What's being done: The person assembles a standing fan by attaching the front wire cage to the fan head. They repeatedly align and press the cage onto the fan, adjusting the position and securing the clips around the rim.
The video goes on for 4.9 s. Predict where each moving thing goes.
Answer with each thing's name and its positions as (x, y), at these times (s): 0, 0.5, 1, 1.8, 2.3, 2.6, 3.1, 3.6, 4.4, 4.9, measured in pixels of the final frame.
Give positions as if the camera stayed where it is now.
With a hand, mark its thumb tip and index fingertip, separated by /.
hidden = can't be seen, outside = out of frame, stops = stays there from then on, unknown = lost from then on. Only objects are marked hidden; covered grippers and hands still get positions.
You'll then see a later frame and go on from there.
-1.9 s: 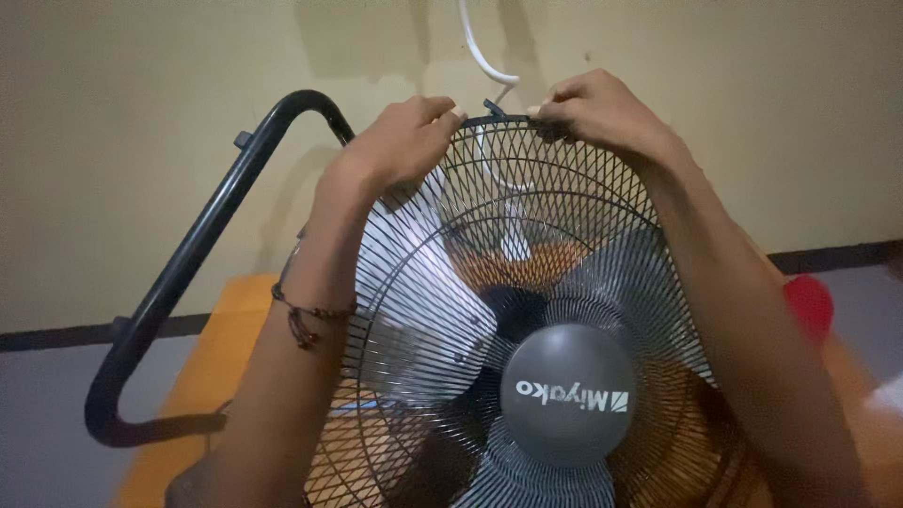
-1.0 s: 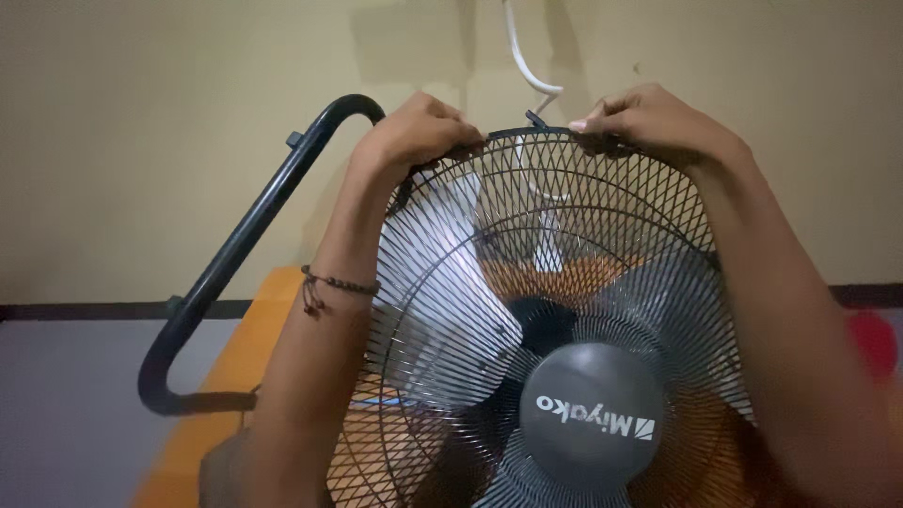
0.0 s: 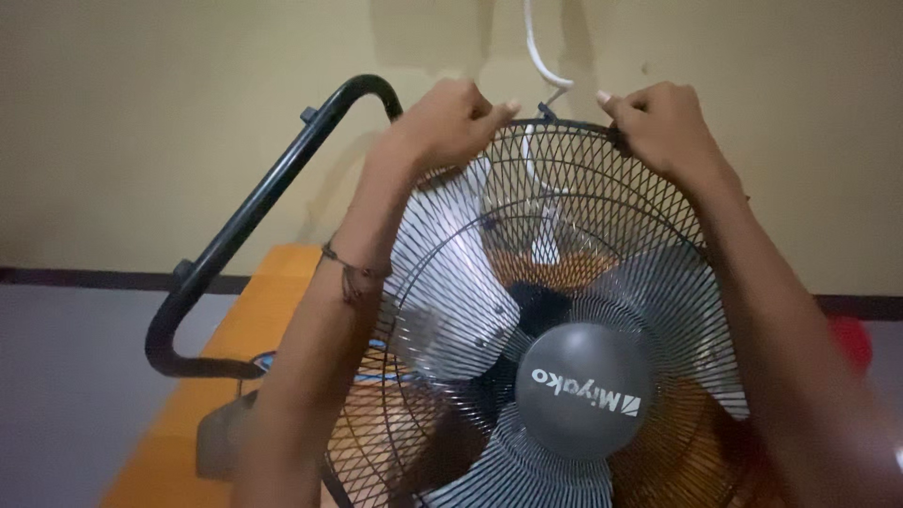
black wire front fan cage with Miyako badge: (583, 389) (580, 388) (580, 383) (586, 391) (594, 397) (590, 404) (593, 386) (616, 371) (605, 371) (553, 367)
left hand: (511, 108)/(470, 143) (510, 114)/(473, 138) (502, 117)/(469, 138) (525, 76)/(541, 92) (528, 75)/(528, 109) (530, 67)/(526, 108) (525, 65)/(505, 118) (522, 74)/(500, 98) (370, 158)/(393, 172) (322, 267)/(342, 249)
right hand: (606, 100)/(621, 144) (594, 142)/(600, 133) (590, 115)/(621, 143) (595, 101)/(623, 127) (556, 88)/(553, 110) (540, 70)/(540, 104) (553, 72)/(549, 108) (559, 104)/(564, 118) (546, 108)/(562, 105) (333, 216)/(354, 215)

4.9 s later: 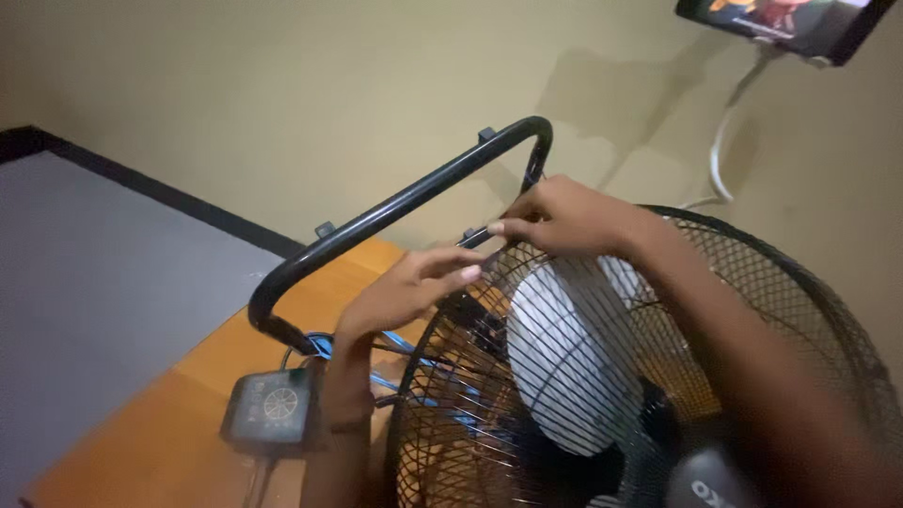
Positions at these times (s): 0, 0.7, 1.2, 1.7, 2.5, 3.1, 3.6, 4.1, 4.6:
black wire front fan cage with Miyako badge: (720, 487) (727, 472) (712, 473) (678, 473) (765, 490) (688, 491) (683, 497) (687, 498) (694, 493)
left hand: (478, 277)/(491, 263) (492, 252)/(480, 269) (455, 299)/(462, 286) (391, 409)/(408, 347) (535, 280)/(528, 249) (711, 193)/(690, 190) (698, 189)/(678, 180) (719, 179)/(697, 180) (776, 206)/(704, 206)
right hand: (500, 228)/(511, 232) (493, 224)/(519, 237) (508, 224)/(536, 232) (506, 219)/(535, 215) (749, 168)/(755, 186) (786, 218)/(777, 241) (791, 219)/(805, 219) (797, 210)/(796, 221) (797, 225)/(809, 246)

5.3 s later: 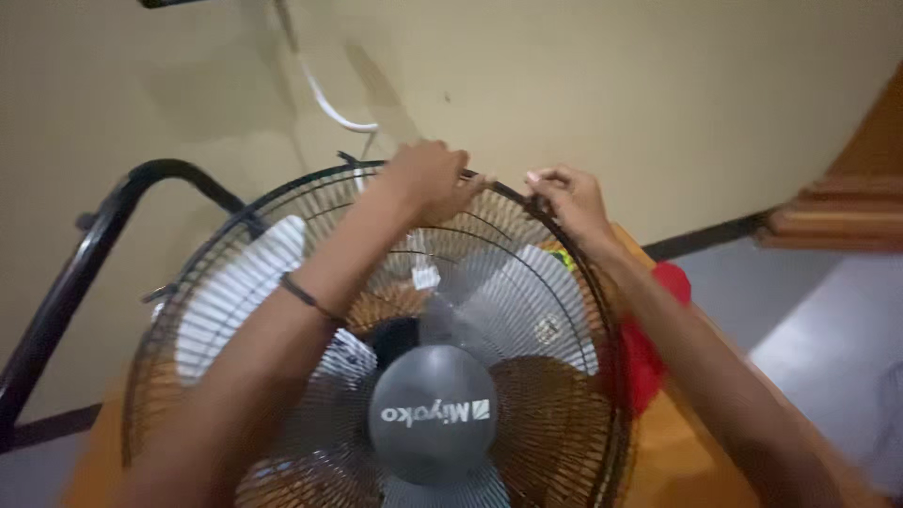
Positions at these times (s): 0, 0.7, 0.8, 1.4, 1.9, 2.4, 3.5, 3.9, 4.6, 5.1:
black wire front fan cage with Miyako badge: (433, 413) (419, 410) (418, 413) (411, 422) (420, 415) (419, 415) (423, 408) (432, 404) (431, 401) (426, 407)
left hand: (491, 180)/(452, 178) (489, 179)/(456, 165) (490, 179)/(456, 162) (484, 184)/(448, 168) (492, 180)/(469, 160) (493, 181)/(469, 168) (487, 184)/(467, 170) (495, 176)/(478, 166) (491, 176)/(471, 156) (486, 165)/(471, 158)
right hand: (531, 174)/(525, 181) (602, 282)/(586, 275) (600, 282)/(587, 276) (606, 295)/(592, 284) (629, 325)/(604, 300) (597, 274)/(578, 270) (616, 237)/(596, 255) (680, 218)/(607, 230) (669, 221)/(584, 221) (601, 248)/(588, 248)

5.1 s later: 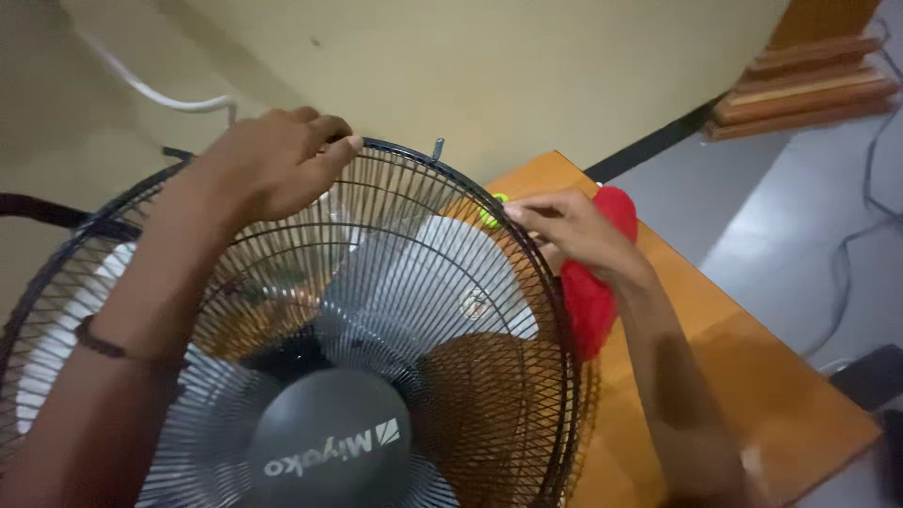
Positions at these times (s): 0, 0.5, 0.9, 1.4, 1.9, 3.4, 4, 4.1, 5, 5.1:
black wire front fan cage with Miyako badge: (332, 446) (331, 471) (395, 442) (466, 378) (534, 306) (691, 312) (631, 320) (599, 323) (414, 381) (409, 391)
left hand: (345, 143)/(337, 132) (196, 174)/(149, 123) outside (14, 466)/(56, 494) (20, 502)/outside (380, 313)/(415, 334) (273, 315)/(339, 343) (188, 353)/(271, 331) outside outside
right hand: (516, 214)/(506, 214) (536, 197)/(526, 204) (519, 200)/(520, 216) (604, 232)/(590, 242) (659, 267)/(627, 269) (782, 226)/(728, 241) (742, 270)/(694, 266) (729, 258)/(682, 253) (591, 213)/(586, 231) (589, 231)/(600, 243)

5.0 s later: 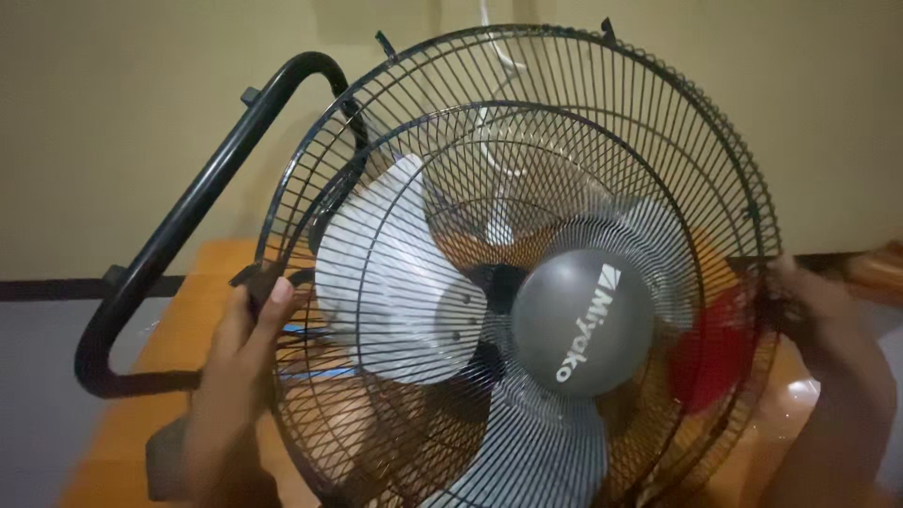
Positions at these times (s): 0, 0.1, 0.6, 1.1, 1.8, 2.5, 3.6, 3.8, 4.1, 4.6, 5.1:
black wire front fan cage with Miyako badge: (583, 322) (566, 331) (541, 370) (540, 374) (542, 371) (536, 382) (543, 373) (549, 374) (539, 375) (539, 377) (531, 368)
left hand: (276, 284)/(290, 280) (272, 286)/(285, 276) (282, 311)/(293, 291) (296, 304)/(294, 315) (550, 93)/(513, 105) (532, 106)/(503, 113) (382, 159)/(363, 168) (382, 161)/(359, 167) (374, 167)/(351, 150) (395, 181)/(332, 130) (407, 205)/(372, 121)
right hand: (775, 260)/(754, 278) (756, 280)/(754, 299) (712, 321)/(727, 349) (707, 299)/(701, 284) (631, 73)/(631, 77) (586, 114)/(592, 130) (405, 80)/(418, 78) (384, 103)/(409, 122) (376, 106)/(392, 109) (357, 118)/(381, 131) (351, 101)/(386, 130)

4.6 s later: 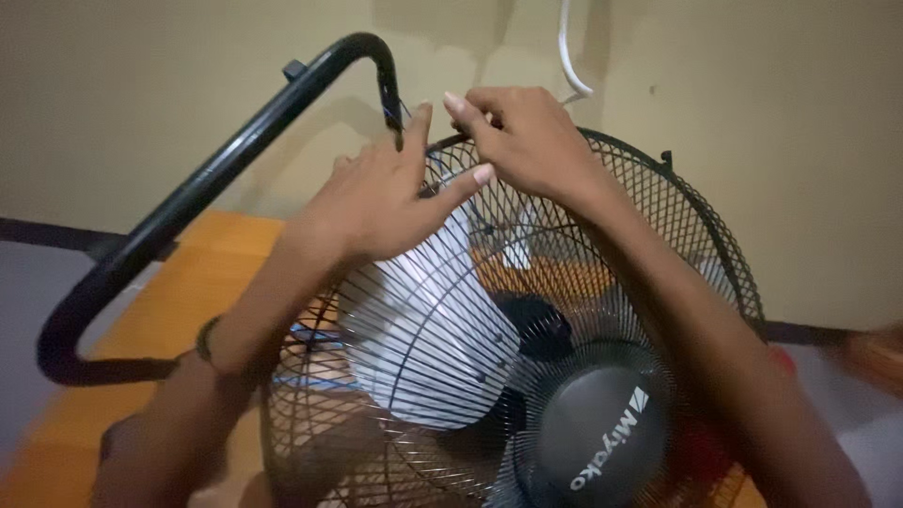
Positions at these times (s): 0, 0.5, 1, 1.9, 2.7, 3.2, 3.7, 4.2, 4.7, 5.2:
black wire front fan cage with Miyako badge: (604, 435) (608, 428) (600, 426) (582, 440) (589, 449) (592, 457) (584, 430) (559, 414) (564, 419) (573, 420)
left hand: (479, 183)/(410, 109) (496, 216)/(462, 109) (494, 185)/(473, 101) (746, 144)/(688, 156) (737, 150)/(699, 155) (730, 157)/(688, 165) (753, 199)/(700, 191) (779, 232)/(722, 225) (785, 231)/(727, 222) (729, 189)/(707, 180)
right hand: (452, 103)/(465, 122) (453, 83)/(470, 122) (472, 81)/(491, 97) (736, 161)/(686, 188) (743, 171)/(704, 225) (761, 176)/(711, 188) (834, 263)/(792, 260) (776, 284)/(748, 287) (777, 312)/(756, 331) (811, 322)/(788, 323)

